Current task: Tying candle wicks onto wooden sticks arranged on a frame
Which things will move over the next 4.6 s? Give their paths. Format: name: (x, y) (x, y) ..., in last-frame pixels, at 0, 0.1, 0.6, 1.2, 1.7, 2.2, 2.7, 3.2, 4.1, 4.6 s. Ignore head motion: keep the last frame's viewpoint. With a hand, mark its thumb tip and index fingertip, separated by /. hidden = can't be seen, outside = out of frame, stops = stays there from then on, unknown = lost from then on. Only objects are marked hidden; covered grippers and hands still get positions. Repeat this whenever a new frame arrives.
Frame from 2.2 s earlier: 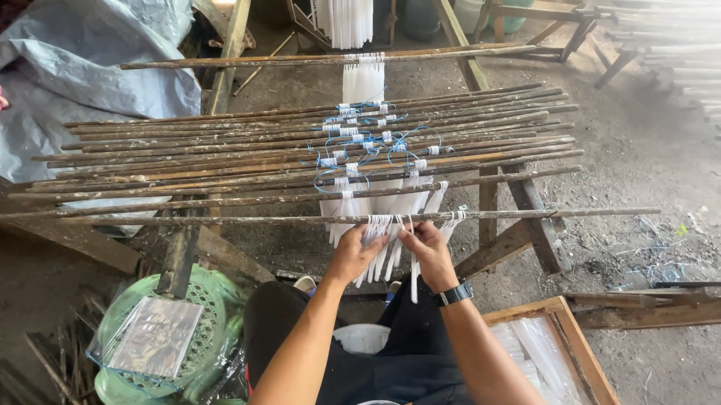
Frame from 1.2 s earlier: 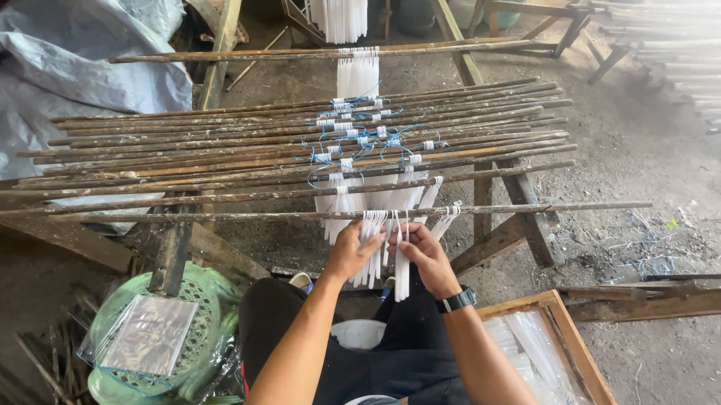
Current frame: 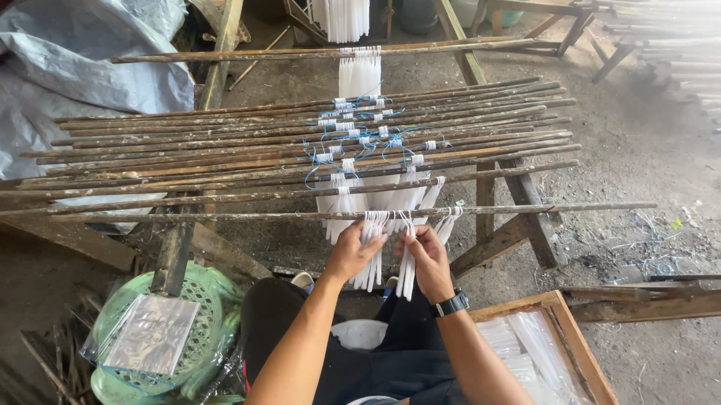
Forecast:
bunch of white candles: (407, 259) (406, 255) (412, 240) (399, 262) (399, 253) (398, 246) (401, 251) (413, 253) (431, 244) (432, 231)
left hand: (387, 241)/(382, 237) (387, 242)/(382, 238) (391, 239)/(385, 234) (391, 236)/(386, 231) (389, 239)/(384, 234) (388, 238)/(384, 232) (387, 240)/(384, 233) (386, 242)/(382, 232) (388, 242)/(383, 236) (388, 278)/(380, 275)
right hand: (409, 237)/(409, 235) (407, 236)/(410, 234) (402, 232)/(407, 228) (394, 236)/(397, 234) (402, 244)/(400, 236) (387, 238)/(391, 229) (398, 233)/(398, 224) (408, 239)/(408, 230) (431, 263)/(439, 247) (359, 242)/(362, 230)

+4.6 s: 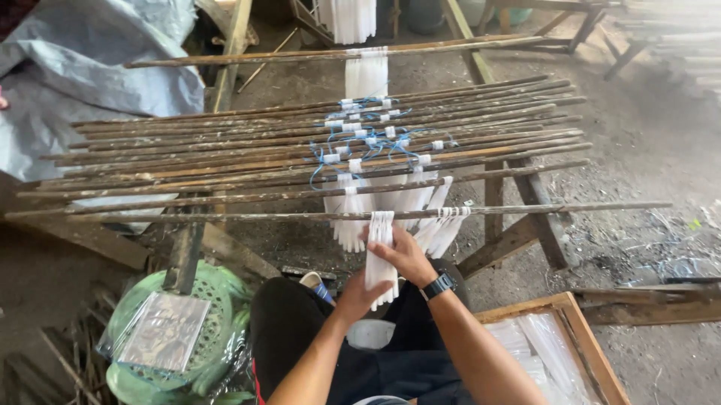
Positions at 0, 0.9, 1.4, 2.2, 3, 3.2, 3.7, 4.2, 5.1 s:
long wooden stick: (306, 195) (306, 195) (312, 193) (335, 180) (335, 174) (333, 175) (311, 180) (308, 199) (303, 195)
thick bunch of white candles: (381, 256) (384, 238) (384, 238) (384, 238) (384, 238) (384, 238) (384, 238) (384, 238) (376, 233)
small bunch of white candles: (438, 197) (438, 197) (438, 197) (457, 182) (458, 185) (463, 185) (604, 151) (702, 264) (638, 250)
left hand: (394, 279)/(386, 276) (385, 308)/(384, 304) (328, 202)/(327, 189) (350, 182)/(342, 174) (353, 174)/(344, 167) (351, 173)/(344, 166) (327, 182)/(321, 174) (334, 199)/(331, 187) (334, 210)/(326, 200)
right hand: (364, 244)/(368, 231) (382, 293)/(392, 269) (498, 224)/(495, 218) (457, 178)/(481, 166) (489, 148)/(492, 148) (506, 137)/(507, 138) outside outside outside

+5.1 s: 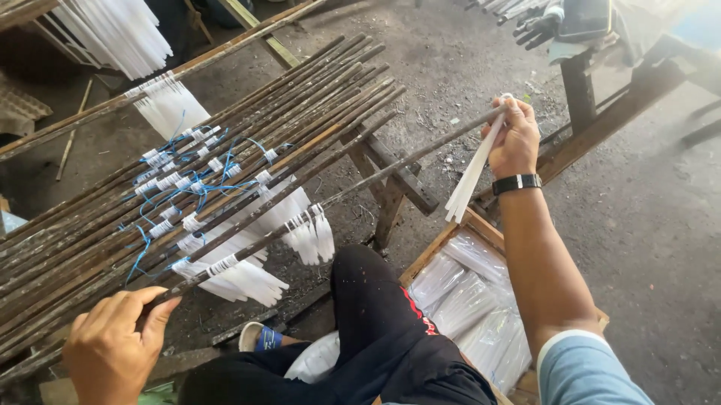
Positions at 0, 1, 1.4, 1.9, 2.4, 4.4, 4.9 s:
long wooden stick: (231, 261) (231, 264) (246, 243) (225, 264) (222, 275) (217, 271) (217, 271)
thick bunch of white candles: (250, 281) (260, 282) (264, 273) (268, 271) (256, 283) stops
bunch of white candles: (310, 236) (327, 235) (326, 225) (306, 254) (308, 258) (326, 238) (326, 238)
small bunch of white candles: (474, 166) (493, 170) (348, 235) hidden hidden hidden hidden
left hand: (175, 297)/(159, 292) (183, 300)/(166, 297) (190, 293)/(173, 289) (188, 295)/(170, 296) (239, 307)/(223, 308) outside outside
right hand: (513, 100)/(512, 102) (533, 84)/(554, 71) (360, 175)/(345, 151) (282, 232)/(283, 237) (294, 233)/(289, 239) unknown

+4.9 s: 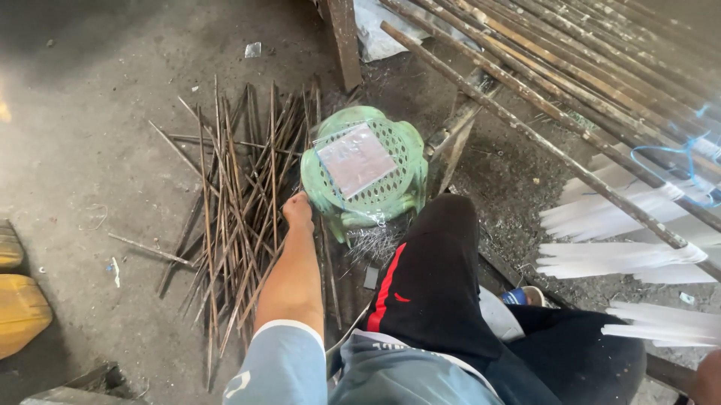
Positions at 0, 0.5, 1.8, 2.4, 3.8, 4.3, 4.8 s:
long wooden stick: (642, 216) (642, 216) (642, 216) (642, 216) (631, 222) (640, 232) (645, 240)
thick bunch of white candles: (608, 259) (608, 259) (608, 259) (608, 259) (620, 275) (608, 272) (616, 278)
piece of blue string: hidden (346, 95) (667, 370) (675, 383) (545, 177) (549, 182) (683, 268)
left hand: (308, 196)/(309, 196) (372, 123)/(375, 133) (596, 342)/(627, 315) (677, 387)/(671, 375) (666, 199)/(652, 198) (663, 213)/(653, 209) (685, 253)/(674, 250)

